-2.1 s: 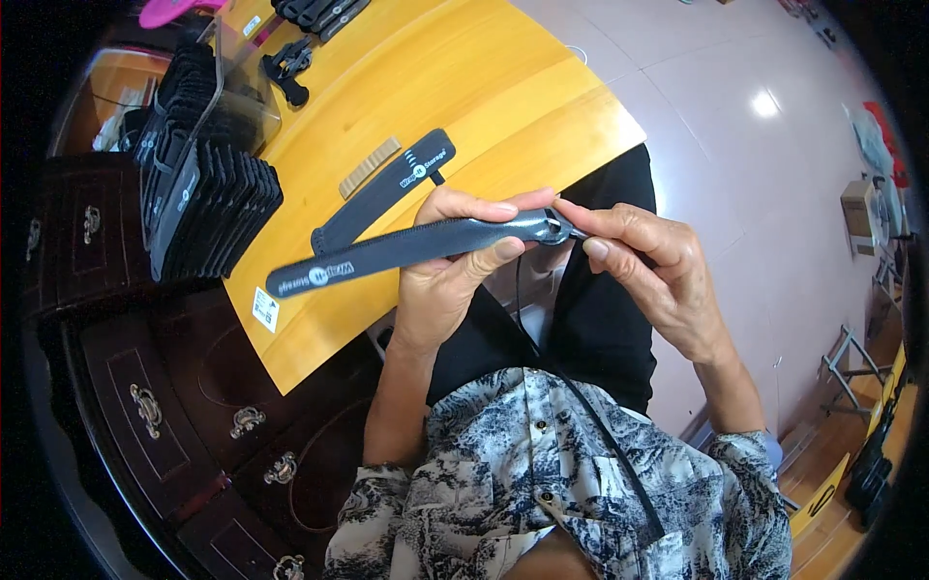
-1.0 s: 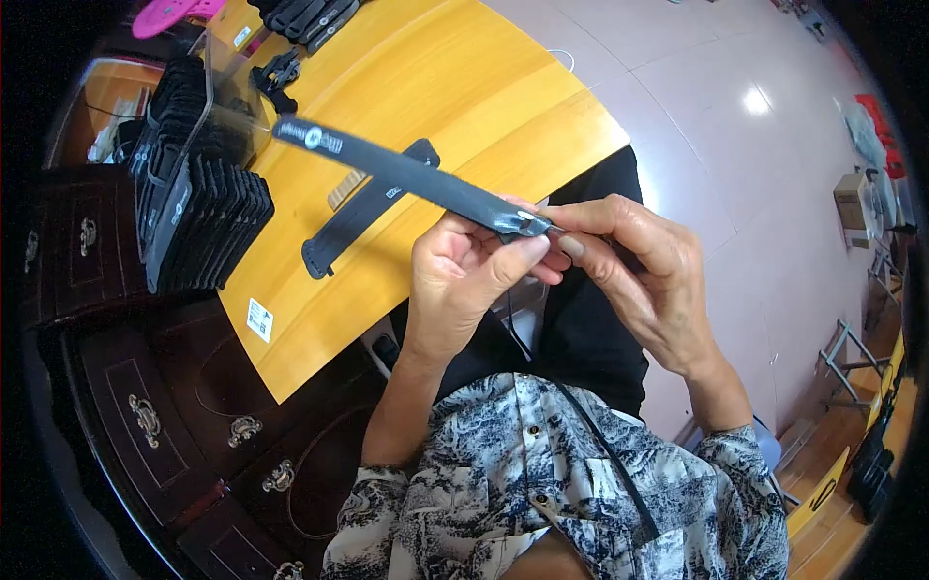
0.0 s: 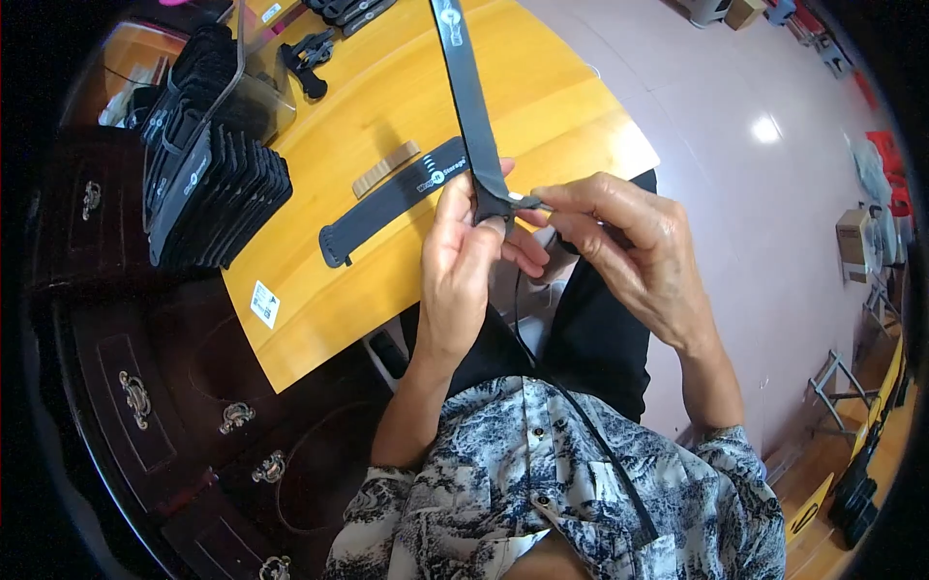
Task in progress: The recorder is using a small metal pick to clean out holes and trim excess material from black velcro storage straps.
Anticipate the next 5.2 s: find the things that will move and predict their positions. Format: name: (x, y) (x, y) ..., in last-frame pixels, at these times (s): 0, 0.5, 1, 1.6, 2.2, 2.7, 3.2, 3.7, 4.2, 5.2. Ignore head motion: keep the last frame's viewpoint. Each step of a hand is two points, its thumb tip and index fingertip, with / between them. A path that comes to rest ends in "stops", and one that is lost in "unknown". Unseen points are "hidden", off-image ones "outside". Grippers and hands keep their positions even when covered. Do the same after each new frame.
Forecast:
small metal pick: (539, 204) (556, 177) (463, 84) (400, 37) (479, 117) (577, 249) (547, 255) (536, 253) (522, 252) (509, 249)
thin stack of black velcro straps: (470, 109) (539, 93) (392, 221) (401, 212) (381, 184) (408, 193) (418, 246) (417, 265) (410, 294) (420, 309)
black velcro strap: hidden hidden (730, 6) (446, 14) (401, 41) stops
left hand: (489, 206)/(516, 178) (508, 189)/(533, 187) (371, 356)/(404, 359) (391, 306)/(424, 304) (369, 263)/(434, 243) (461, 217)/(486, 190) (509, 238)/(498, 206) (501, 243)/(484, 213) (495, 251)/(474, 227) (492, 249)/(473, 234)
right hand: (567, 216)/(554, 196) (516, 228)/(514, 148) outside/(726, 0) (417, 39)/(423, 35) (395, 65)/(413, 37) (588, 263)/(586, 249) (566, 273)/(557, 249) (553, 274)/(541, 248) (542, 272)/(534, 244) (531, 267)/(519, 240)

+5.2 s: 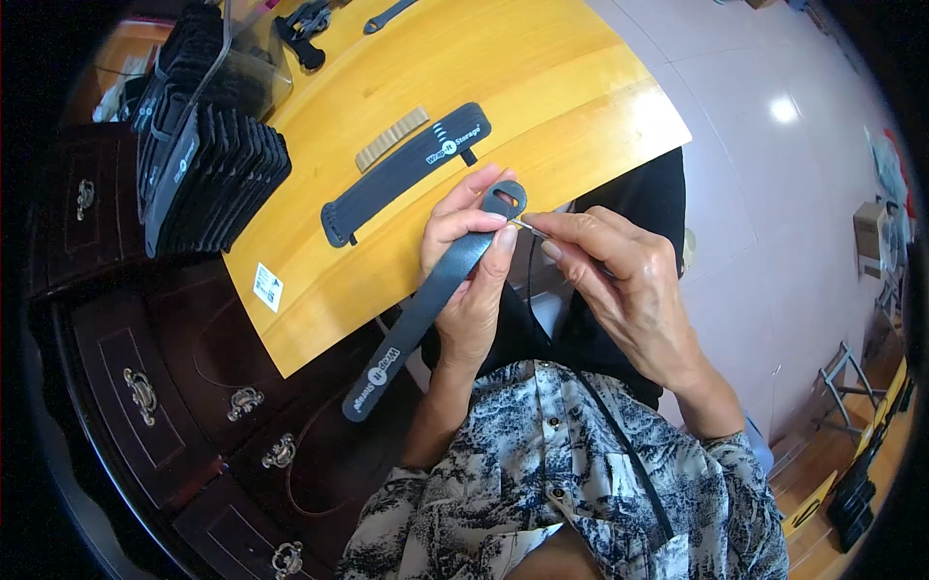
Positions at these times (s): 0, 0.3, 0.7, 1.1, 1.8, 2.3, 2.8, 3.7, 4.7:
small metal pick: (533, 231) (535, 229) (535, 225) (525, 221) (526, 223) (538, 221) (559, 227) (685, 233) (642, 230)
thin stack of black velcro straps: (433, 296) (433, 294) (466, 316) (467, 319) (467, 321) (446, 322) (431, 303) (596, 115) (554, 140)
left hand: (512, 230)/(492, 212) (516, 224)/(494, 210) (520, 223)/(505, 216) (518, 223)/(503, 217) (527, 226)/(510, 222) (523, 247)/(509, 241) (535, 253)/(520, 244) (685, 247)/(676, 224) (632, 239)/(632, 257)
right hand: (556, 251)/(544, 221) (551, 252)/(540, 222) (545, 250)/(539, 218) (539, 243)/(533, 216) (535, 248)/(527, 224) (557, 240)/(547, 194) (578, 241)/(557, 213) (693, 265)/(700, 226) (660, 256)/(655, 223)

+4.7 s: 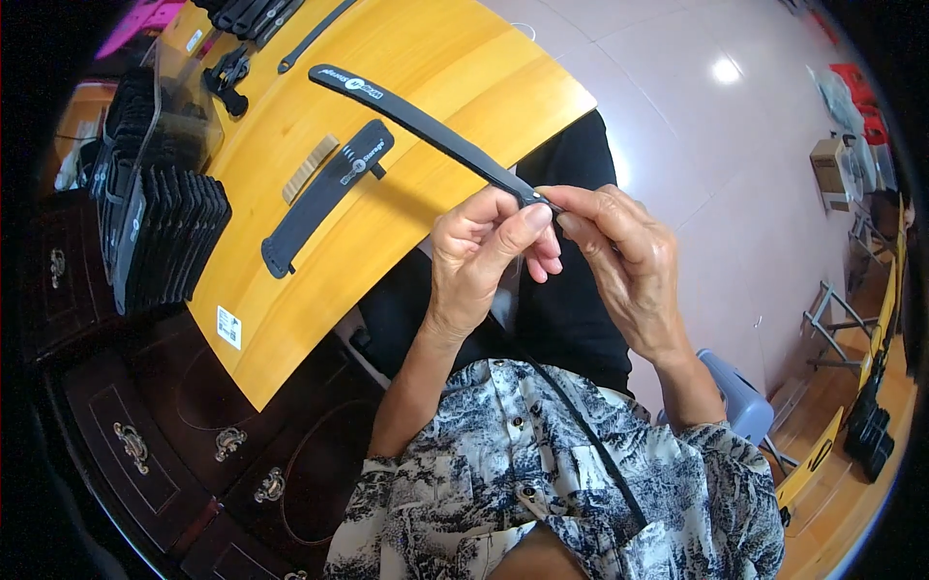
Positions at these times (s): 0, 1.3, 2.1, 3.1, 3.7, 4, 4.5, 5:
small metal pick: (549, 203) (591, 124) (586, 212) hidden (324, 49) (326, 54) (484, 187) (529, 253)
thin stack of black velcro straps: (440, 136) (536, 174) (432, 99) (337, 210) (343, 209) (339, 218) (319, 171) (377, 238)
black velcro strap: hidden hidden hidden outside (352, 18) (338, 28) (314, 70) (314, 70)
left hand: (536, 214)/(544, 232) (564, 282)/(548, 307) (457, 182)/(474, 167) (339, 305)/(367, 308) (343, 294)/(368, 293) (318, 299)/(363, 286) (325, 259)/(379, 201) (446, 239)/(436, 202)
right hand: (574, 226)/(559, 193) (606, 137)/(602, 124) (541, 255)/(549, 144) outside (337, 50)/(345, 41) (334, 60)/(344, 47) (453, 206)/(462, 178) (542, 269)/(541, 248)

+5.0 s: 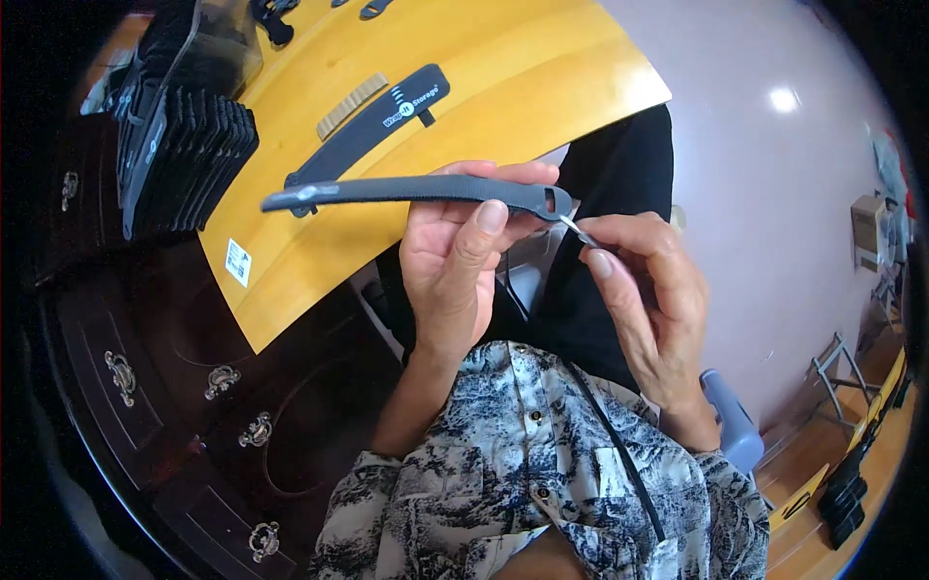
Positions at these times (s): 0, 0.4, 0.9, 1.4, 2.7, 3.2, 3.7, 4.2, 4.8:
small metal pick: (584, 236) (558, 208) (526, 206) (518, 202) (519, 184) (520, 172) (514, 167) (540, 170) (542, 177)
thin stack of black velcro straps: (418, 187) (433, 205) (413, 220) (408, 215) (433, 258) (441, 253) (455, 256) (499, 259) (509, 248)
left hand: (497, 203)/(491, 161) (496, 200)/(483, 166) (485, 198)/(472, 173) (477, 196)/(465, 175) (507, 198)/(487, 190) (508, 188)/(494, 181) (512, 187)/(493, 181) (478, 195)/(493, 175) (509, 174)/(527, 193)
right hand: (595, 257)/(598, 234) (576, 230)/(572, 206) (549, 230)/(540, 201) (542, 225)/(531, 197) (550, 219)/(537, 187) (543, 196)/(533, 176) (529, 187)/(529, 172) (557, 205)/(554, 168) (560, 201)/(552, 171)

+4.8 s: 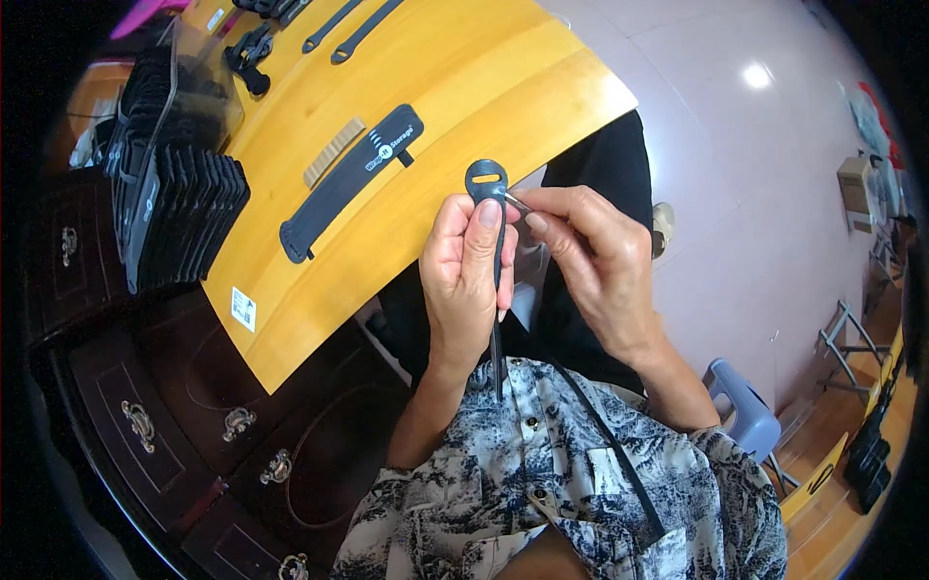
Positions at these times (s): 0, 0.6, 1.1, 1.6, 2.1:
small metal pick: (520, 204) (581, 191) (533, 232) stops
thin stack of black velcro straps: (496, 275) (498, 298) (500, 296) (505, 293) (497, 236)
left hand: (488, 207)/(508, 221) (487, 227)/(525, 252) (481, 222)/(520, 248) (496, 224)/(521, 244) (508, 230)/(514, 221)
right hand: (539, 225)/(528, 198) (599, 205)/(588, 186) (561, 255)/(545, 225) (565, 264)/(547, 227) (565, 244)/(537, 205)

